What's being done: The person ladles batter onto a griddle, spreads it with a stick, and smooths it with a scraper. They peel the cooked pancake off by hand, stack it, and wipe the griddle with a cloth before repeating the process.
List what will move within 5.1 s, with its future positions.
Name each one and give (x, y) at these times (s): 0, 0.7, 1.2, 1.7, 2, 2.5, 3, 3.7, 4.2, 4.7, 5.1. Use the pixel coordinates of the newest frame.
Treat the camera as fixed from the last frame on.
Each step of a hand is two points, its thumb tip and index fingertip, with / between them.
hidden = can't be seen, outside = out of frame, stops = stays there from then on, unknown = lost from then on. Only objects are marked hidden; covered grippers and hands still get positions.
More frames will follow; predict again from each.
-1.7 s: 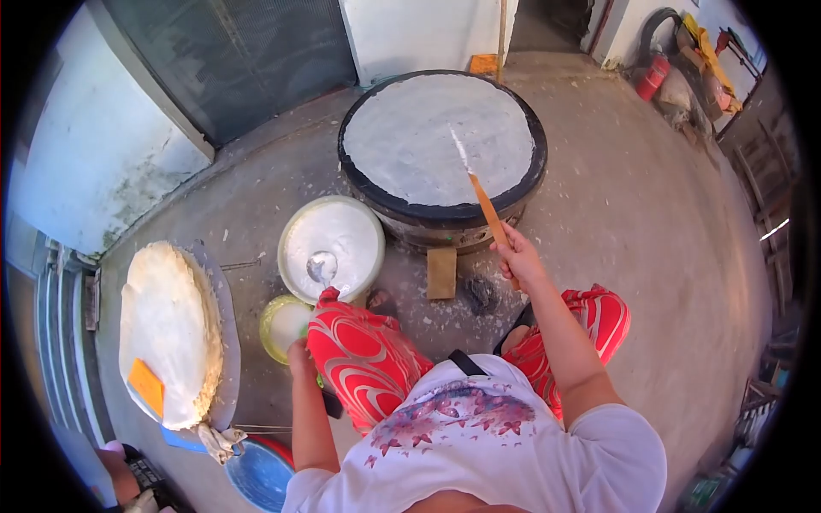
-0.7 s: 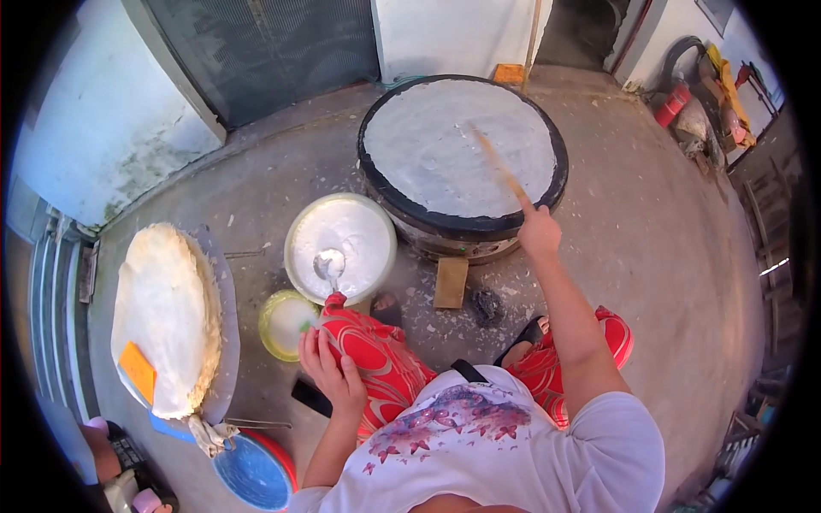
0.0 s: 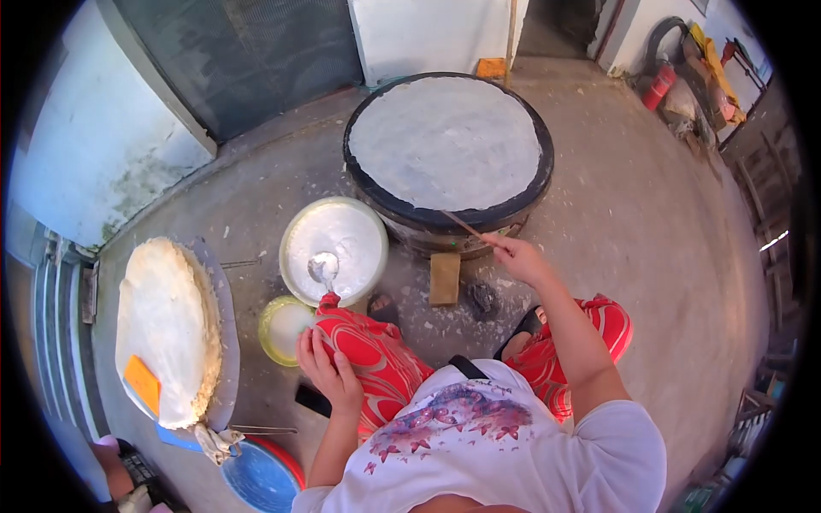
long wooden spreading stick: (470, 230) (492, 193) (468, 243) (447, 197) (435, 168) (419, 136) (406, 128) (431, 184) (418, 153) (308, 302) (306, 311)
left hand: (340, 353)/(317, 332) (340, 352)/(320, 331) (340, 351)/(319, 331) (342, 352)/(318, 331) (331, 353)/(309, 331) (338, 347)/(317, 324) (341, 340)/(322, 316) (290, 337)/(284, 325) (298, 353)/(289, 345) (318, 364)/(315, 366) (319, 365)/(324, 368)
right hand: (502, 244)/(494, 228) (506, 248)/(503, 230) (499, 270)/(491, 253) (475, 233)/(468, 221) (460, 211)/(460, 192) (439, 165)/(437, 156) (430, 158)/(425, 152) (454, 208)/(446, 195) (472, 198)/(463, 182) (330, 290)/(326, 286) (326, 304)/(324, 300)

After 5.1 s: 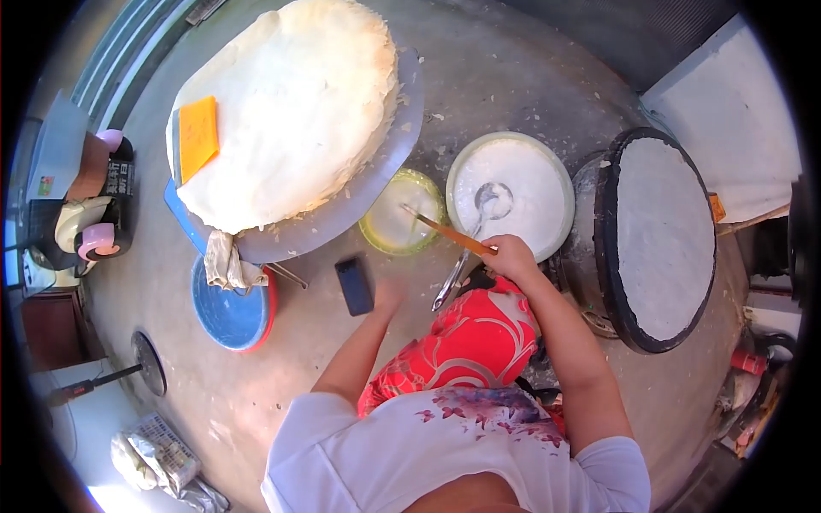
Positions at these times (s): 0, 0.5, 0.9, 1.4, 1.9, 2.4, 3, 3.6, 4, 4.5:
long wooden spreading stick: (454, 235) (448, 227) (504, 257) (466, 233) (553, 222) (537, 227) stops
green plastic brush: (409, 235) (414, 233) (393, 234) (398, 239) (393, 229) (391, 248) stops
orange scraper with metal blade: (196, 137) (196, 137) (196, 137) (196, 137) (196, 137) (196, 137) (196, 119) (482, 165) (609, 353) (687, 355)
left hand: (402, 274)/(400, 277) (398, 267)/(399, 271) (381, 255)/(380, 260) (385, 271)/(384, 278) (405, 263)/(397, 233) (211, 156)/(207, 140) (197, 144)/(194, 149) (384, 217)/(402, 200) (566, 352)/(602, 343) (546, 341)/(554, 310)
right hand: (486, 257)/(484, 248) (489, 250)/(478, 246) (518, 274)/(511, 261) (517, 268)/(503, 250) (554, 277)/(558, 264) (532, 313)/(541, 296) (520, 348)/(524, 335) (570, 327)/(603, 304) (614, 358)/(625, 344) (687, 359)/(695, 364)

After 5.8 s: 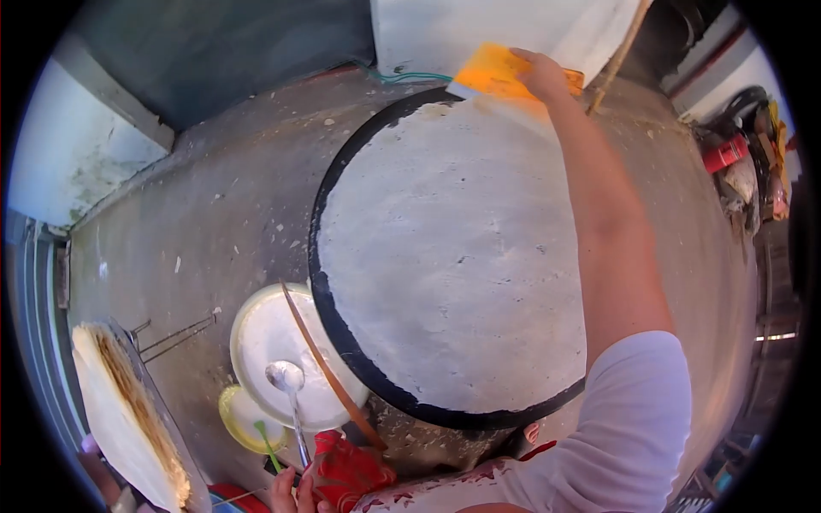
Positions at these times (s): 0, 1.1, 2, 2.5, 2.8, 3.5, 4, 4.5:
orange scraper with metal blade: (494, 74) (543, 400) (501, 478) (453, 489) (469, 477) (436, 458) (429, 461) (405, 424)
large thin pancake: (464, 250) (464, 250) (464, 250) (464, 250) (464, 250) (491, 243) (491, 240) (500, 240)
left hand: (323, 500)/(306, 477) outside outside outside outside (378, 371)/(395, 346) (394, 339)/(400, 331) (435, 313)/(436, 305)
right hand: (522, 76)/(514, 51) (571, 395)/(594, 361) (507, 473)/(529, 458) (479, 484)/(469, 480) (490, 474)/(486, 468) (462, 457)/(454, 447) (459, 462)/(453, 453) (411, 431)/(410, 425)

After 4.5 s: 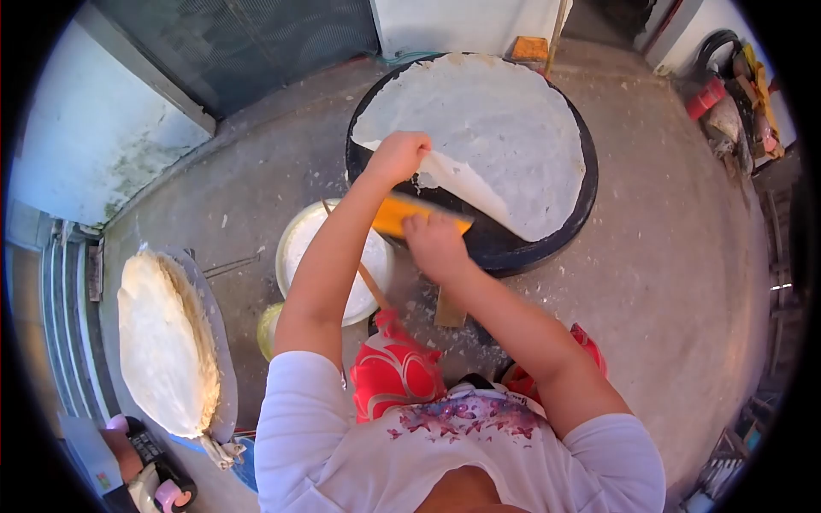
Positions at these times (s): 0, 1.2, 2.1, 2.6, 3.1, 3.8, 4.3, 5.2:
orange scraper with metal blade: (410, 218) (461, 316) (466, 328) (463, 338) (458, 336) (459, 346) (458, 348) (473, 338)
large thin pancake: (475, 141) (475, 149) (481, 122) (460, 170) (403, 111) (473, 158) (478, 166) (482, 174)
left hand: (424, 152)/(425, 149) (412, 225)/(420, 200) (472, 201)/(484, 198) (366, 211)/(357, 217) outside (495, 266)/(503, 243) (437, 253)/(445, 236) (417, 255)/(436, 230)
right hand: (418, 238)/(416, 230) (485, 335)/(481, 320) (490, 345)/(488, 335) (487, 355)/(485, 342) (484, 347)/(481, 340) (488, 356)/(485, 347) (484, 361)/(482, 350) (495, 355)/(493, 343)

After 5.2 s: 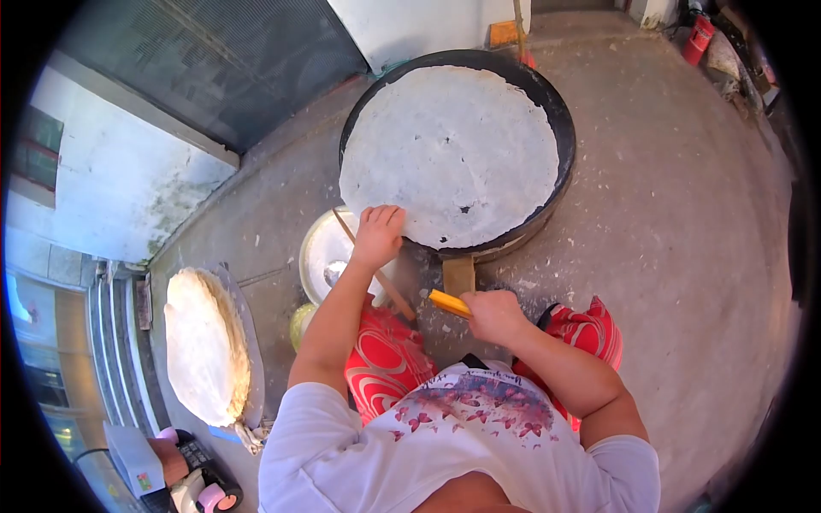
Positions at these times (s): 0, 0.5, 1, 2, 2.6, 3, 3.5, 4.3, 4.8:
orange scraper with metal blade: (450, 304) (496, 305) (515, 314) (187, 326) (295, 303) (344, 285) (353, 245) (260, 288) (203, 347)
large thin pancake: (449, 156) (448, 155) (434, 186) (151, 292) (213, 340) (208, 343) stops
left hand: (396, 236)/(406, 210) (392, 231)/(394, 223) (366, 260)/(368, 253) (122, 381)/(110, 375) (219, 421)/(208, 409) (207, 402)/(203, 396) (214, 407)/(206, 397) (225, 390)/(209, 382) (203, 369)/(206, 370)
right hand: (474, 320)/(471, 308) (511, 277)/(518, 261) (529, 275)/(560, 238) (149, 310)/(134, 310) (250, 282)/(231, 266) (299, 256)/(289, 236) (321, 233)/(325, 232) (252, 291)/(252, 292) (278, 305)/(283, 296)

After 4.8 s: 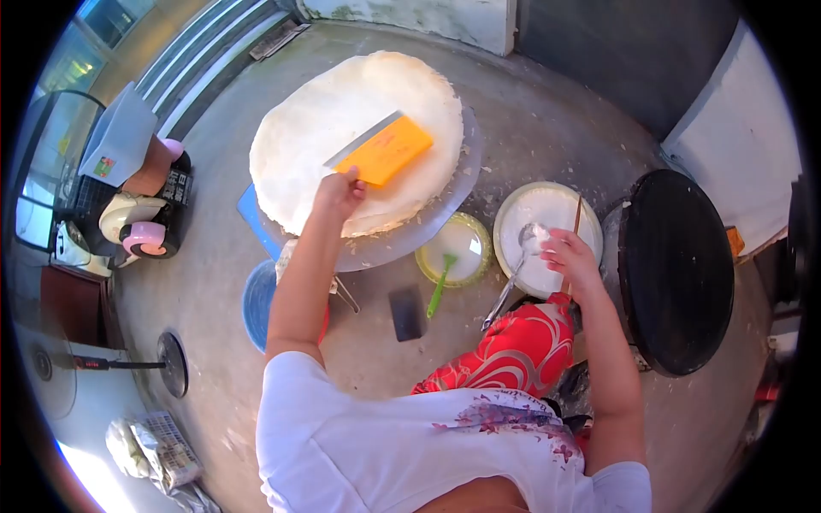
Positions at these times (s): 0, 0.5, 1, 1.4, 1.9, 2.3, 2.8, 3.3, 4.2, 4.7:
tan folded cloth pad: (592, 344) (592, 344) (598, 345) (684, 301) (708, 235) (727, 274) (726, 297) (657, 201) (597, 332) (593, 321)
left hand: (356, 166)/(357, 170) (364, 212)/(361, 205) (472, 315)/(470, 292) (543, 328)/(546, 297) (569, 319)/(568, 291) (594, 303)/(591, 282) (606, 285)/(608, 262) (587, 322)/(589, 296) (560, 332)/(572, 311) (554, 335)/(565, 312)
right hand: (554, 240)/(551, 233) (570, 359)/(583, 363) (579, 343)/(601, 363) (663, 331)/(680, 308) (708, 248)/(709, 245) (725, 281)/(727, 287) (726, 305)/(730, 304) (654, 217)/(650, 206) (573, 333)/(584, 334) (572, 321)/(584, 321)

